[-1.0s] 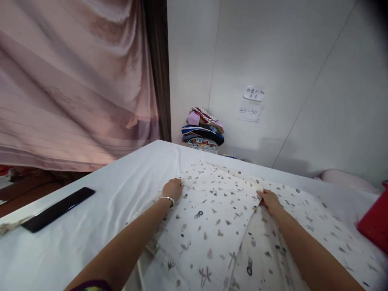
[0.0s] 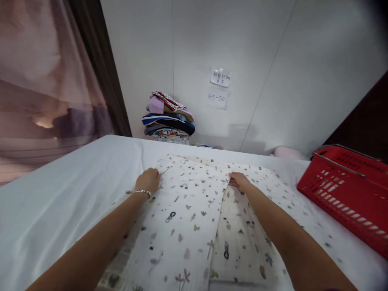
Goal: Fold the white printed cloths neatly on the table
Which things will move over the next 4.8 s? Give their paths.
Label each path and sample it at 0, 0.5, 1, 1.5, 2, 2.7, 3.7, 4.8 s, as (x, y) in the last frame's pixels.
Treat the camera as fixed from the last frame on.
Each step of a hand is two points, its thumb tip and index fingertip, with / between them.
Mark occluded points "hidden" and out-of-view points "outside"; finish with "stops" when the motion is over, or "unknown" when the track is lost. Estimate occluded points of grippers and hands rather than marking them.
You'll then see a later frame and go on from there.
left hand: (161, 175)/(160, 177) (225, 196)/(219, 189) (216, 192)/(217, 192) (217, 189)/(220, 188) (218, 191)/(221, 190) (220, 194)/(220, 191) (222, 191)/(223, 191) (220, 189)/(222, 182)
right hand: (228, 175)/(228, 174) (226, 185)/(222, 180) (222, 186)/(221, 185) (225, 185)/(227, 185) (224, 186)/(226, 185) (226, 181)/(226, 184) (227, 169)/(226, 171) (224, 188)/(219, 184)

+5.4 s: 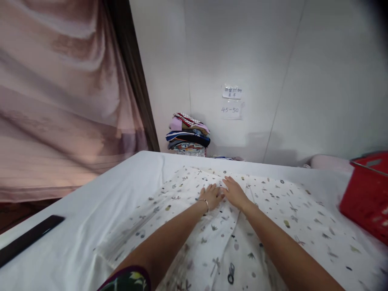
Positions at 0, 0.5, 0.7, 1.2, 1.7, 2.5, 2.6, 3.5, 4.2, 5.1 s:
white printed cloth: (230, 225) (232, 219) (234, 215) (232, 220) (231, 238) (234, 238) (233, 241) (235, 245) (233, 247) (221, 240)
left hand: (222, 196)/(219, 187) (197, 186)/(194, 179) (194, 184)/(190, 177) (177, 181)/(176, 177) outside/(192, 268) (205, 282)/(205, 287) (204, 279)/(204, 285) outside outside outside
right hand: (224, 191)/(222, 184) (221, 196)/(223, 187) (220, 195)/(223, 186) (216, 199)/(219, 190) (241, 238)/(237, 233) outside/(222, 282) outside/(218, 284) outside outside outside

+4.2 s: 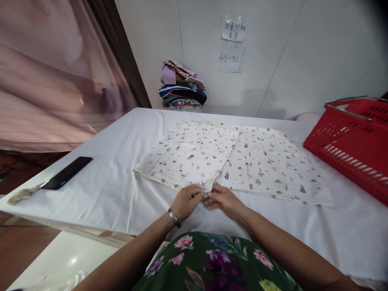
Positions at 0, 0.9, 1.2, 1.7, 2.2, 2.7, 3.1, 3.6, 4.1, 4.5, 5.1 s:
white printed cloth: (228, 157) (220, 154) (219, 153) (217, 154) (217, 150) (220, 155) (218, 156) stops
left hand: (204, 193)/(206, 199) (201, 196)/(209, 192) (199, 187)/(206, 183) (181, 163)/(181, 160) (167, 154)/(162, 147) (163, 158)/(161, 154) (157, 163)/(157, 160) (159, 161)/(160, 164) (157, 159)/(157, 163) stops
right hand: (207, 194)/(205, 192) (209, 194)/(206, 192) (212, 172)/(210, 183) (223, 141)/(223, 139) unknown

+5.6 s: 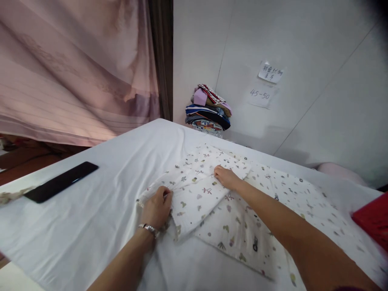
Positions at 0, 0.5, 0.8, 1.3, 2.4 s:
right hand: (217, 176)/(216, 179) (221, 173)/(215, 172) (236, 167)/(229, 167) (237, 163)/(234, 163) (235, 164)/(232, 164)

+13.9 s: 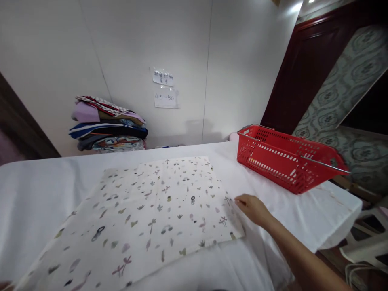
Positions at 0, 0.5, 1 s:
white printed cloth: (150, 212) (156, 207) (159, 204)
right hand: (236, 202)/(233, 205) (215, 180)/(217, 181) (217, 182)/(216, 181)

